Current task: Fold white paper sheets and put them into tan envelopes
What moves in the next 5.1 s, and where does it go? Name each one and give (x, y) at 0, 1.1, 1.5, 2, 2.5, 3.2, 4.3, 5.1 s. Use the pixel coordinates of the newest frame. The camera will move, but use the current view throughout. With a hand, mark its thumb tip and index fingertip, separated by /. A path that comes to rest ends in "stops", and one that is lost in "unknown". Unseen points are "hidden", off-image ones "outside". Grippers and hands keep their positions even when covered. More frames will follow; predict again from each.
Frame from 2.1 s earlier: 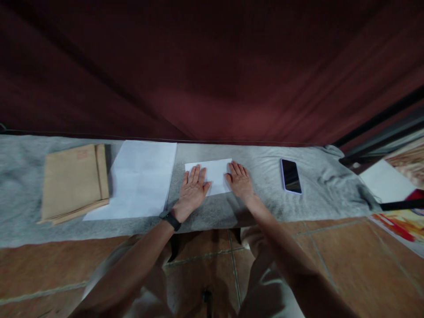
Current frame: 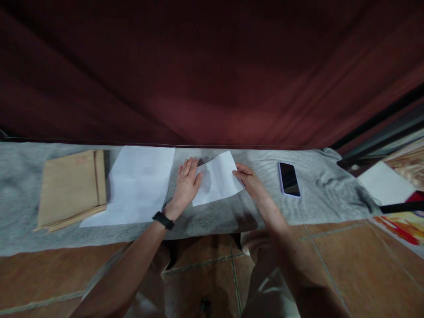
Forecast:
folded white paper sheet: (216, 179) (206, 180) (206, 183) (206, 182) (205, 179) (205, 178) (206, 182) (207, 189)
right hand: (233, 173)/(229, 167) (228, 190)/(214, 179) (222, 195)/(213, 191) (221, 192)/(216, 191) (221, 179)/(221, 187) (221, 178)/(223, 182) (224, 196)/(220, 194) (208, 189)/(201, 184)

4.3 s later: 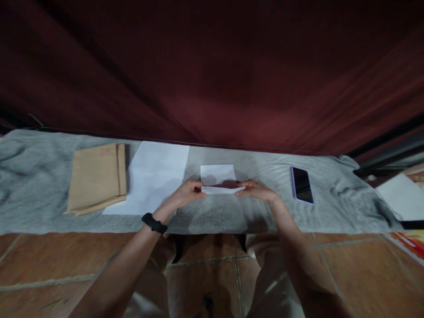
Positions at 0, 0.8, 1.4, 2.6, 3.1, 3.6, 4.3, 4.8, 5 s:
folded white paper sheet: (219, 181) (220, 187) (220, 190) (220, 190) (219, 190) (219, 187) (251, 175) (253, 172) (247, 172)
left hand: (208, 196)/(207, 195) (199, 202)/(215, 197) (198, 205)/(217, 194) (207, 214)/(221, 200) (211, 219)/(219, 203) (213, 208)/(218, 203) (215, 182)/(217, 165) (225, 181)/(227, 166) (194, 165)/(198, 155)
right hand: (236, 196)/(232, 193) (220, 188)/(214, 182) (222, 179)/(223, 168) (230, 181)/(230, 171) (219, 200)/(217, 186) (222, 212)/(216, 198) (259, 181)/(251, 175) (258, 181)/(252, 176) (254, 179)/(245, 176)

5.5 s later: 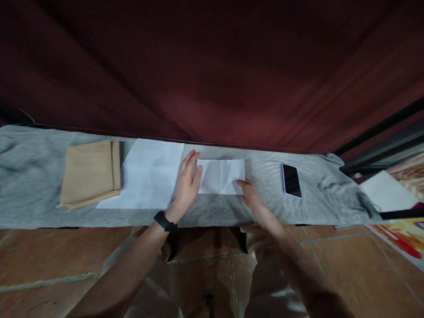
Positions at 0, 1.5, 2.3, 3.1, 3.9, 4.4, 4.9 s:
folded white paper sheet: (221, 177) (220, 179) (219, 178) (218, 180) stops
left hand: (201, 169)/(200, 155) (226, 177)/(222, 166) (244, 211)/(249, 202) (205, 173)/(210, 167) (205, 191)/(203, 197) (207, 184)/(204, 189) (210, 196)/(209, 197)
right hand: (235, 182)/(233, 178) (242, 176)/(235, 180) unknown

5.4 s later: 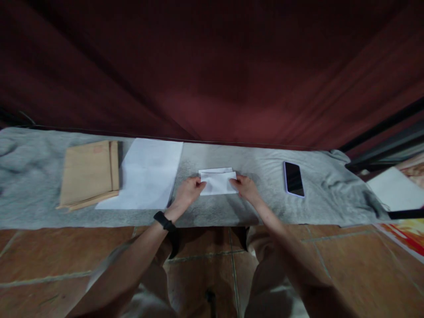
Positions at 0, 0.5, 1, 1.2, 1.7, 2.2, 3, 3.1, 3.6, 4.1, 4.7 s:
left hand: (204, 184)/(201, 191) (203, 181)/(202, 186) (203, 180)/(201, 184) (203, 180)/(201, 184) (202, 180)/(199, 180) (224, 187)/(219, 173) (215, 188)/(212, 175) (214, 188)/(210, 175) (212, 189)/(211, 175) (213, 189)/(211, 176) (228, 192)/(226, 175)
right hand: (231, 180)/(232, 186) (230, 177)/(235, 177) (230, 176)/(235, 173) (229, 175)/(232, 170) (215, 185)/(217, 173) (221, 187)/(217, 174) (227, 182)/(227, 170) (230, 181)/(230, 170) (219, 184)/(217, 171) (219, 187)/(215, 175) (224, 187)/(220, 175)

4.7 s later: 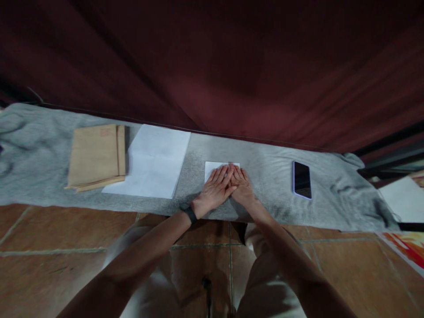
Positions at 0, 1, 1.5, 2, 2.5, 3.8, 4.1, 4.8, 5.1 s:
folded white paper sheet: (222, 174) (224, 174) (224, 174) (223, 174) (222, 175) (222, 175) (221, 163) (220, 174) (221, 171)
left hand: (233, 187)/(233, 170) (216, 181)/(216, 168) (214, 181)/(214, 168) (214, 181)/(215, 168) (215, 182)/(215, 168) (210, 170)/(210, 160) (200, 153)/(201, 150) (213, 168)/(217, 160) (216, 167)/(219, 157)
right hand: (229, 182)/(226, 169) (238, 177)/(239, 165) (235, 176)/(234, 164) (222, 183)/(220, 172) (231, 180)/(230, 168) (229, 188)/(219, 178) (232, 177)/(225, 170) (238, 171)/(240, 171) (233, 176)/(236, 176)

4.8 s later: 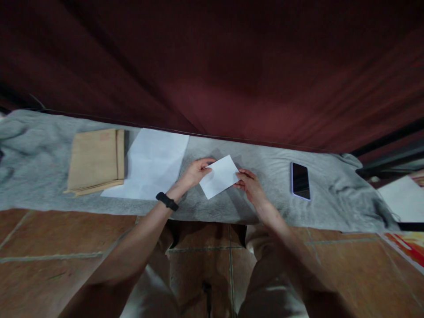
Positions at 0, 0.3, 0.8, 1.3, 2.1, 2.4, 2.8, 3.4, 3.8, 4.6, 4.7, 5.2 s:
left hand: (211, 170)/(216, 162) (215, 169)/(218, 159) (222, 184)/(220, 170) (212, 185)/(212, 170) (210, 187)/(207, 173) (211, 187)/(207, 173) (211, 187)/(208, 174) (204, 183)/(201, 169) (215, 183)/(213, 168) (214, 184)/(215, 170) (214, 183)/(214, 170) (210, 182)/(207, 168)
right hand: (236, 173)/(238, 172) (232, 178)/(234, 178) (232, 176)/(229, 170) (214, 184)/(215, 172) (233, 179)/(235, 167) (221, 183)/(220, 170) (216, 187)/(214, 175) (226, 183)/(227, 170) (227, 183)/(228, 170) (218, 183)/(217, 171) (219, 183)/(218, 170) (227, 180)/(227, 168)

